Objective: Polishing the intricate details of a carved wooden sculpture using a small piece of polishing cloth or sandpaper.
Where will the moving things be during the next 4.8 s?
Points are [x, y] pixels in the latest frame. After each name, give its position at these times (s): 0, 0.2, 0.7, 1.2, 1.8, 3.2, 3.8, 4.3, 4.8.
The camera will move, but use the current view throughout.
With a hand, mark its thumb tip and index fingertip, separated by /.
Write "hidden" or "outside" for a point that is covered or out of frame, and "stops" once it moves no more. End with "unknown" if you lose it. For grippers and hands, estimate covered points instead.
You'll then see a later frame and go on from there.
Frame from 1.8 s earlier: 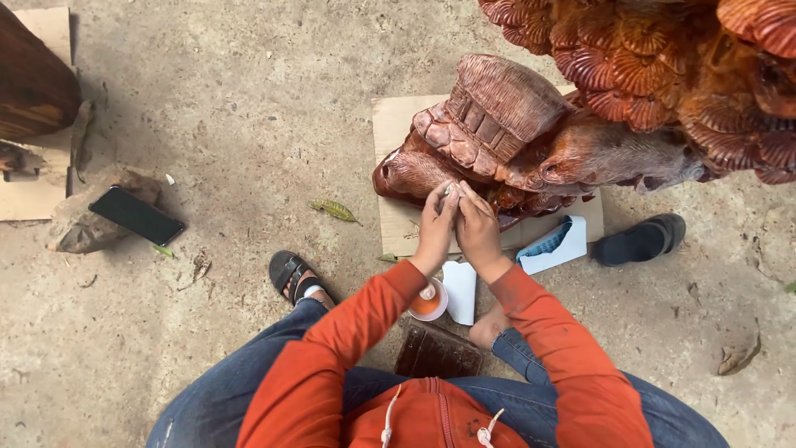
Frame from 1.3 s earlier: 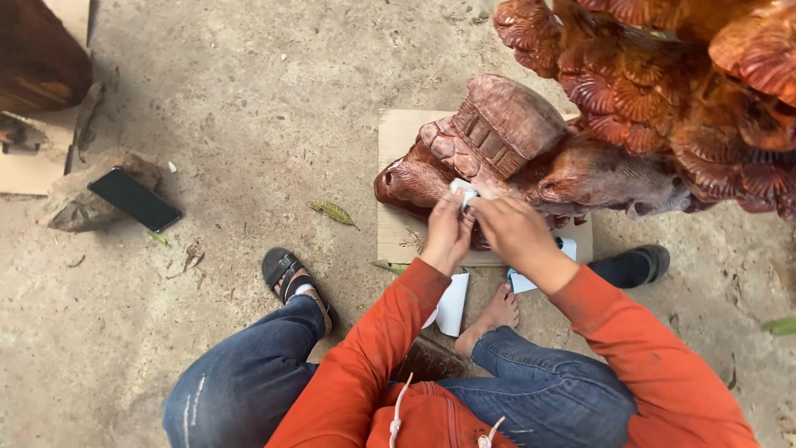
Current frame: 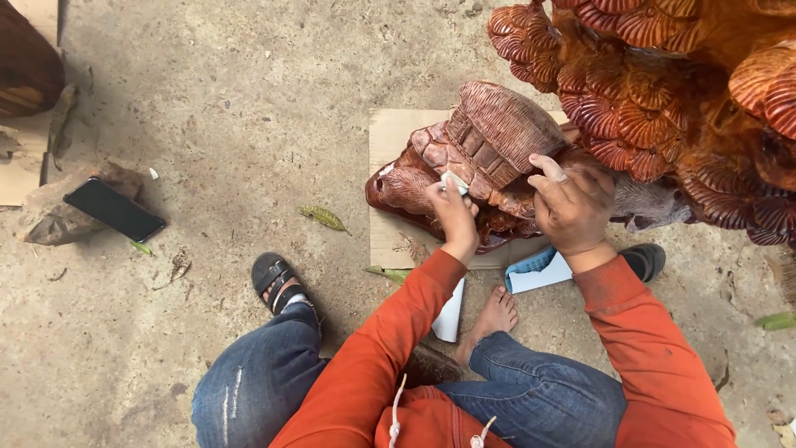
small folded white sandpaper piece: [455, 183] [441, 169] [455, 184] [439, 176] [449, 180] [470, 213] [476, 205] stops
left hand: [449, 180]/[449, 183] [432, 166]/[433, 172] [443, 176]/[449, 182] [426, 170]/[435, 173] [436, 169]/[442, 175] [473, 207]/[470, 207] [481, 200]/[475, 202] [481, 209]/[482, 208] [466, 197]/[467, 202]

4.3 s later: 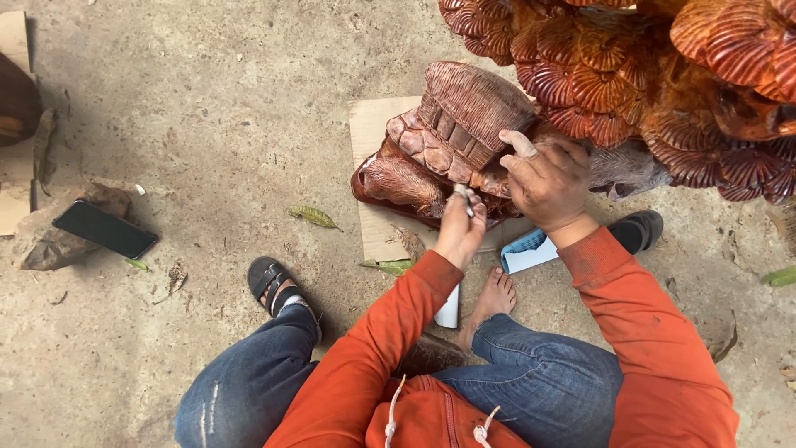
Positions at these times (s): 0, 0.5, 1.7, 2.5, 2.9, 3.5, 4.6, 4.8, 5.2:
small folded white sandpaper piece: [464, 197] [459, 196] [421, 159] [400, 145] [403, 151] [409, 152] [375, 186] [383, 192] [340, 175]
left hand: [462, 194]/[463, 193] [446, 183]/[447, 188] [417, 149]/[415, 151] [389, 135]/[389, 138] [395, 138]/[398, 142] [405, 143]/[406, 149] [369, 179]/[370, 184] [378, 185]/[380, 189] [346, 172]/[343, 165]
right hand: [513, 153]/[505, 159] [513, 155]/[503, 161] [488, 174]/[472, 170] [516, 243]/[506, 222] [564, 223]/[574, 216] [513, 159]/[497, 152] [516, 155]/[496, 149] stops

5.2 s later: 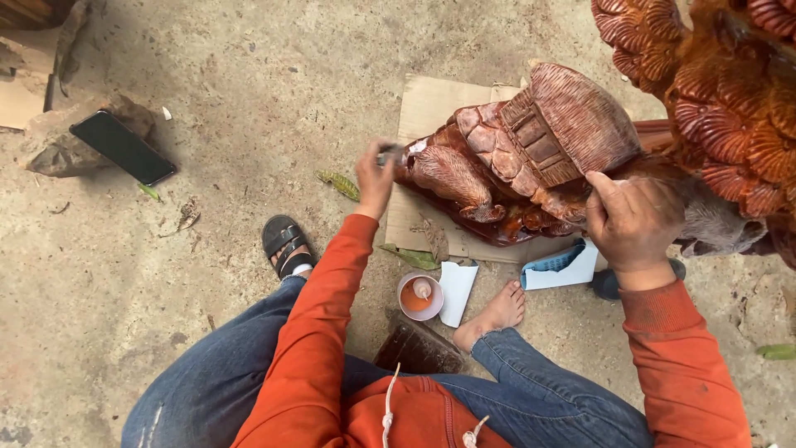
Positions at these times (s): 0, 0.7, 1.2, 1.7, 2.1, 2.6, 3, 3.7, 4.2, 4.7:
small folded white sandpaper piece: [393, 154] [403, 163] [401, 161] [408, 160] [401, 193] [413, 192] [428, 198] [467, 207] [420, 181] [433, 185]
left hand: [399, 153]/[399, 145] [405, 168]/[406, 165] [405, 165]/[405, 162] [413, 163]/[409, 167] [406, 184]/[402, 189] [408, 187]/[408, 189] [422, 194]/[422, 197] [402, 243]/[405, 217] [319, 277]/[322, 256] [328, 287]/[332, 269]
right hand: [609, 183]/[588, 175] [608, 182]/[592, 176] [608, 181]/[593, 172] [607, 182]/[590, 176] [608, 181]/[591, 175] [612, 185]/[596, 178] [607, 182]/[591, 175] [468, 204]/[466, 197] [421, 177]/[422, 180] [435, 185]/[436, 184]

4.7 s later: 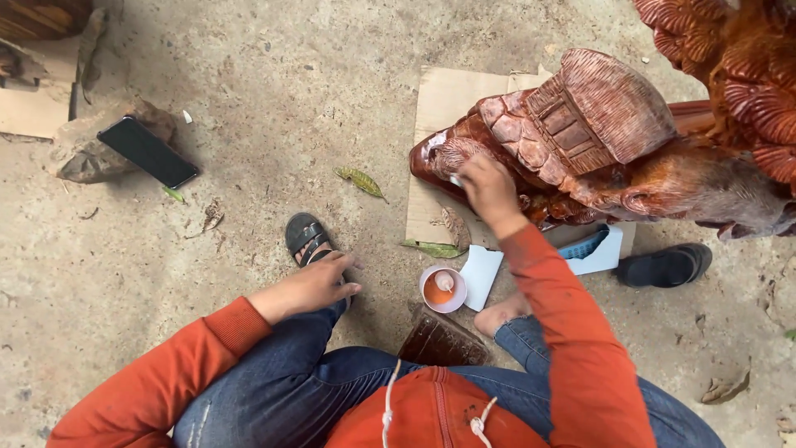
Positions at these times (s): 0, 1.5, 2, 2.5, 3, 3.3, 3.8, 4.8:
small folded white sandpaper piece: [456, 180] [461, 182] [439, 176] [441, 182] hidden hidden hidden [479, 188]
left hand: [359, 286]/[361, 268] [367, 284]/[370, 265] [374, 284]/[375, 263] [373, 285]/[372, 265] [378, 282]/[379, 263] [377, 284]/[379, 266] [375, 279]/[376, 261] [370, 275]/[372, 258]
right hand: [459, 181]/[460, 179] [463, 185]/[466, 183] [442, 180]/[444, 178] [445, 182]/[449, 189] [453, 187]/[456, 184] [450, 188]/[452, 193] [457, 188]/[460, 189] [477, 184]/[487, 183]

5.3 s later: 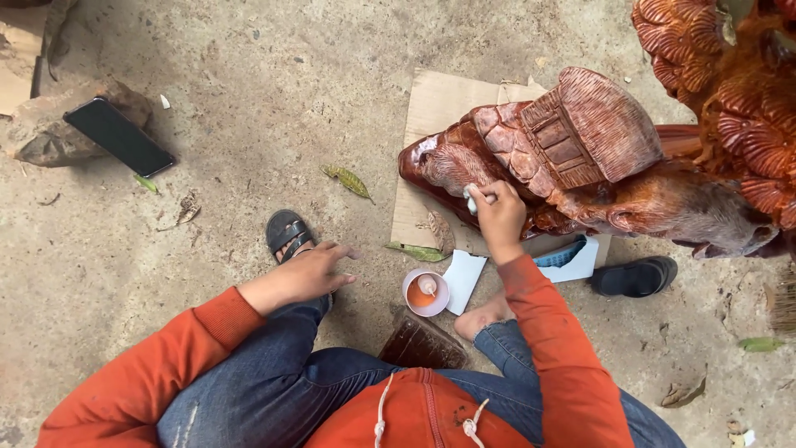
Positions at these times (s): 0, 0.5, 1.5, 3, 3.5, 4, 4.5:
small folded white sandpaper piece: [471, 199] [466, 193] [496, 225] [422, 187] [415, 181] [429, 187] [415, 173]
left hand: [354, 281]/[356, 261] [356, 285]/[359, 265] [386, 276]/[387, 256] [421, 190]/[422, 189] [412, 180]/[414, 180] [422, 189]/[426, 192] [412, 174]/[415, 177]
right hand: [470, 191]/[482, 193] [467, 184]/[477, 186] [499, 226]/[508, 225] [673, 203]/[657, 189] stops

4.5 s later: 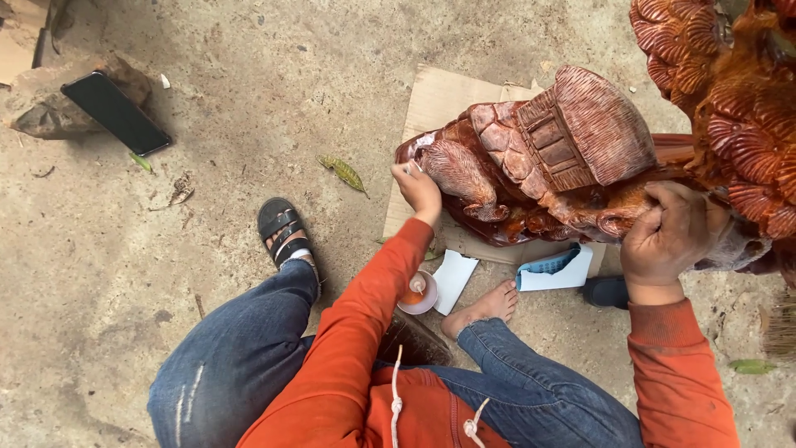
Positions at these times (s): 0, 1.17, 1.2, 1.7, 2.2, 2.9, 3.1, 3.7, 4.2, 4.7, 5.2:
small folded white sandpaper piece: [412, 165] [426, 162] [429, 169] [419, 167] [410, 165] [436, 196] [456, 221] [492, 246] [526, 212] [508, 214] [539, 260]
left hand: [408, 166]/[411, 170] [424, 159]/[423, 160] [426, 163]/[424, 163] [431, 201]/[426, 212] [407, 167]/[409, 169] [426, 187]/[427, 188] [455, 214]/[451, 218] [492, 234]/[489, 235] [474, 191]/[479, 164] [457, 204]/[477, 161] [505, 164]/[512, 110]
right hand: [667, 207]/[648, 191] [666, 204]/[650, 188] [666, 204]/[650, 188] [667, 205]/[650, 190] [669, 209]/[649, 190] [662, 206]/[649, 195] [664, 207]/[650, 192] [488, 246]/[497, 230] [528, 212]/[535, 206] [505, 218]/[518, 205] [532, 260]/[544, 250]

